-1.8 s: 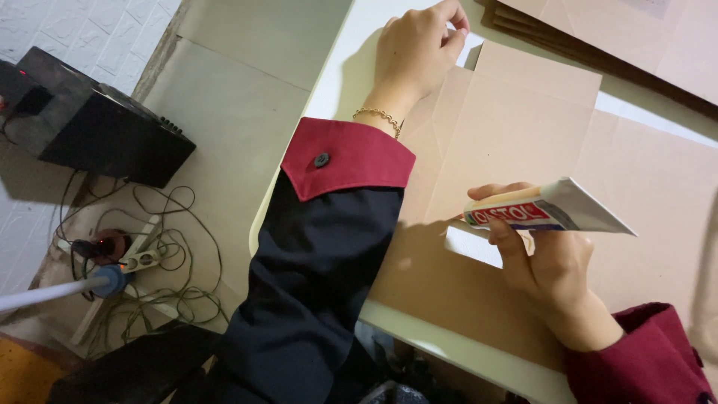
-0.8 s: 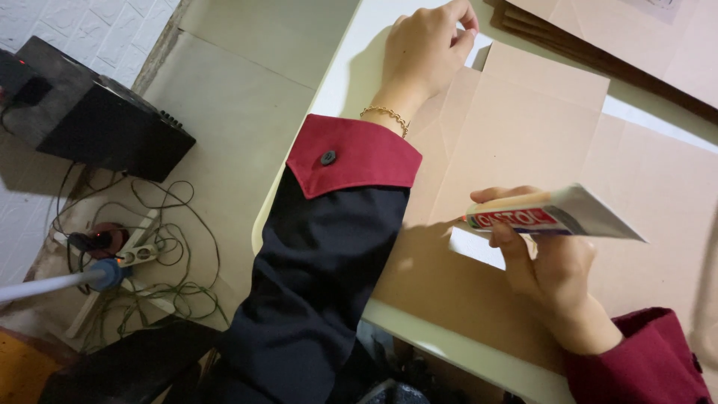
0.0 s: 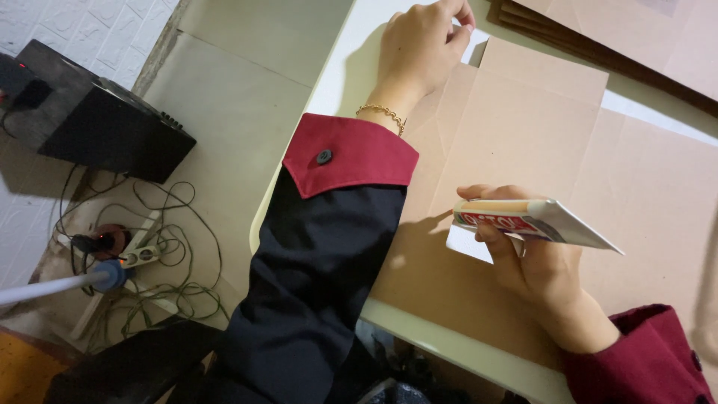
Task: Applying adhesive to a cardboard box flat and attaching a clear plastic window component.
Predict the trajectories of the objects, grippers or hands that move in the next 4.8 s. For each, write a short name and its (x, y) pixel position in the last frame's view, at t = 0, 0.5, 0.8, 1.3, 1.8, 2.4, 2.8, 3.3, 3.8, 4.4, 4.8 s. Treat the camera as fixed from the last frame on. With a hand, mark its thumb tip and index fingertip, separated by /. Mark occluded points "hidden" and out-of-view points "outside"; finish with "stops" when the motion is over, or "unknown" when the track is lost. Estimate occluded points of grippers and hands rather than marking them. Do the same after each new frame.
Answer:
Castol glue tube with red nozzle: (527, 220) (599, 239) (580, 209) (529, 225) (533, 222) (541, 220) (549, 224) (571, 231) (618, 241) (612, 233) (606, 239)
right hand: (485, 225)/(485, 200) (545, 228)/(585, 207) (524, 209)/(502, 220) (484, 224)/(481, 205) (481, 225)/(478, 202) (490, 223)/(488, 200) (502, 222)/(498, 205) (523, 225)/(512, 226) (557, 231)/(553, 216) (554, 217)/(534, 214) (554, 222)/(537, 225)

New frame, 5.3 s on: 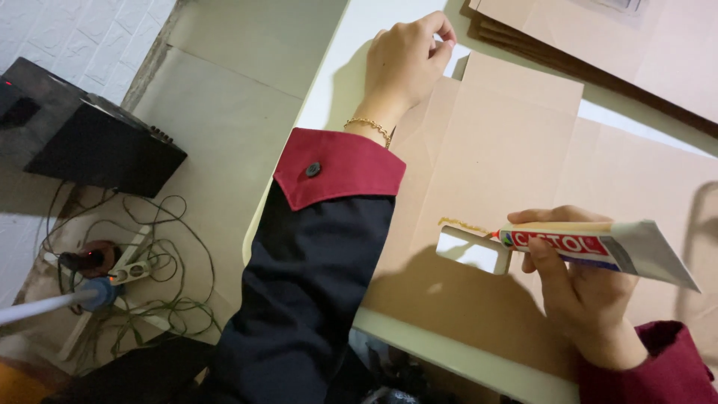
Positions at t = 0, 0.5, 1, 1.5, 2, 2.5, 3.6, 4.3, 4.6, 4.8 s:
Castol glue tube with red nozzle: (586, 245) (607, 251) (621, 257) (636, 267) (632, 270) (626, 276) (610, 301) (596, 309) (585, 300) (577, 300)
left hand: (443, 41)/(445, 47) (442, 42)/(445, 49) (443, 43)/(447, 50) (442, 44)/(448, 50) (442, 45)/(447, 50) (442, 46)/(446, 50) (440, 46)/(447, 51) (445, 42)/(434, 64) (444, 43)/(445, 55) (440, 45)/(445, 50)
right hand: (539, 232)/(524, 243) (557, 238)/(547, 242) (570, 241)/(558, 243) (578, 248)/(561, 247) (576, 253)/(555, 259) (567, 261)/(546, 260) (556, 288)/(561, 318) (534, 295)/(534, 302) (528, 293)/(533, 308) (522, 289)/(527, 309)

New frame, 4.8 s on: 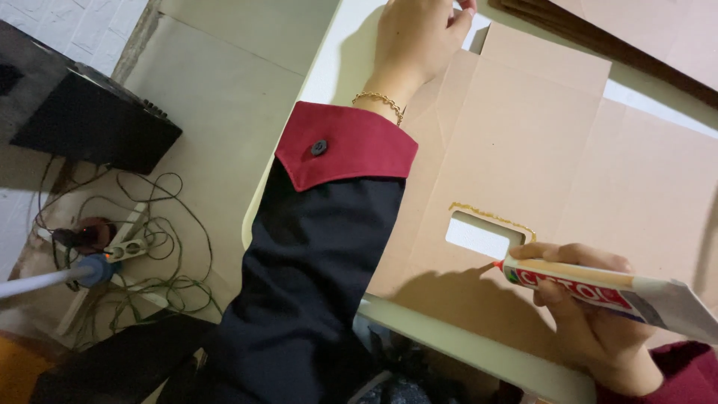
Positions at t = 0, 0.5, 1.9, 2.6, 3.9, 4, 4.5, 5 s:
Castol glue tube with red nozzle: (600, 292) (593, 289) (553, 278) (535, 269) (528, 228) (530, 226) (540, 213) (550, 209)
left hand: (460, 12)/(464, 17) (459, 13)/(464, 16) (468, 8)/(434, 44) (465, 12)/(440, 32) (451, 18)/(431, 24) stops
right hand: (542, 279)/(543, 299) (532, 275)/(527, 290) (491, 265)/(488, 262) (476, 260)/(466, 252) (470, 224)/(476, 245) (473, 222)/(480, 234) (482, 203)/(472, 205) (496, 202)/(491, 198)

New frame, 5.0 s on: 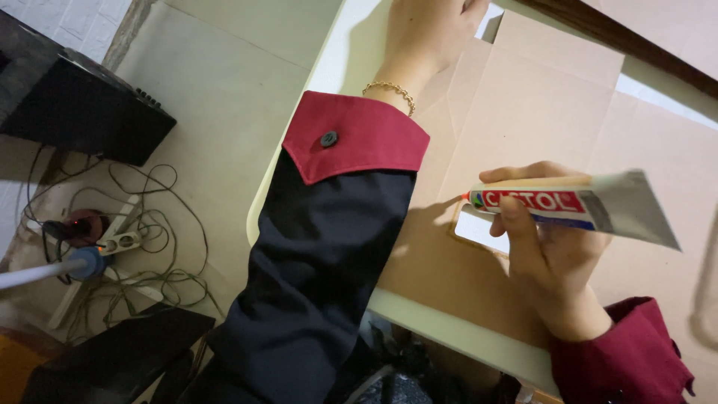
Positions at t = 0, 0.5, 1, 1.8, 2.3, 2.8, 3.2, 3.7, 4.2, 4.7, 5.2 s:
Castol glue tube with red nozzle: (564, 203) outside outside outside outside outside outside outside hidden hidden hidden
clear plastic window piece: hidden hidden hidden hidden outside (611, 182) (614, 173) (609, 192) (533, 240) (512, 241) (510, 239)
left hand: outside/(446, 13) outside outside/(497, 2) outside/(495, 10) (497, 3)/(495, 13) (540, 97)/(538, 84) (591, 137)/(583, 109) (589, 148)/(594, 139) (495, 170)/(506, 161) (467, 224)/(484, 182) (459, 235)/(478, 194)
right hand: (514, 194)/(506, 191) outside outside outside outside (678, 248)/(685, 199) (628, 214)/(644, 170) (652, 222)/(653, 191) (583, 253)/(579, 232) (550, 255)/(549, 234) (546, 254)/(543, 233)

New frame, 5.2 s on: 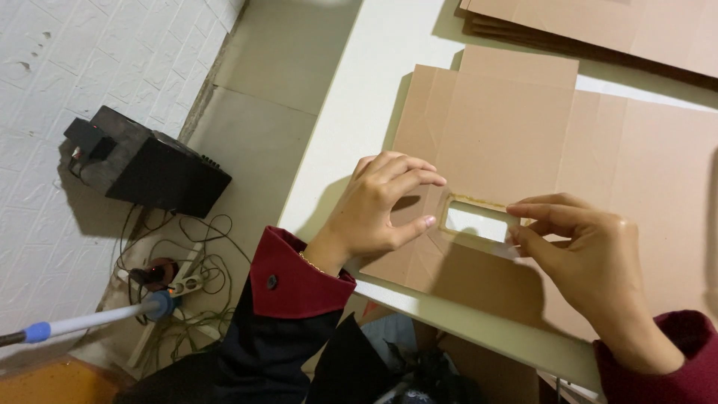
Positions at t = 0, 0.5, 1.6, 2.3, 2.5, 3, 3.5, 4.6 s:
right hand: (512, 232)/(508, 214) (516, 228)/(510, 213) (523, 224)/(521, 207) (572, 206)/(558, 200) (546, 224)/(540, 224) (536, 237)/(535, 228) (554, 233)/(532, 227) (509, 257)/(503, 206)

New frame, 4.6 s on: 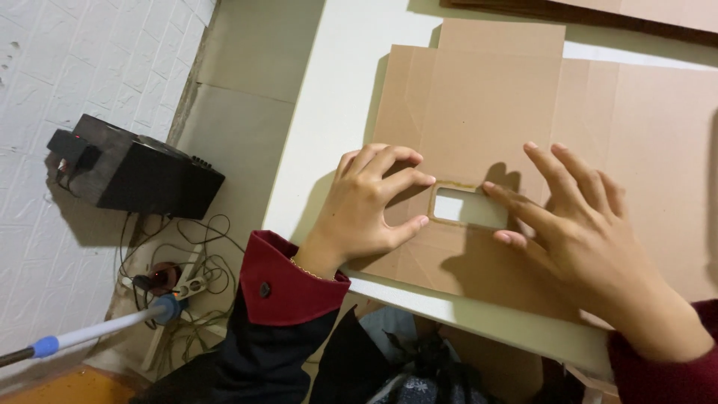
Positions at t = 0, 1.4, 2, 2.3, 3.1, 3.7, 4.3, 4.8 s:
left hand: (425, 219)/(429, 185) (530, 287)/(523, 240) (525, 307)/(514, 245) (509, 299)/(502, 238) (447, 264)/(439, 213) (451, 265)/(439, 212) (426, 226)/(440, 205) (426, 228)/(438, 189)
right hand: (500, 242)/(491, 188) (559, 218)/(528, 201) (519, 242)/(524, 204) (520, 241)/(523, 204) (520, 244)/(521, 204) (519, 244)/(521, 204) (518, 243)/(521, 202) (504, 240)/(500, 191)

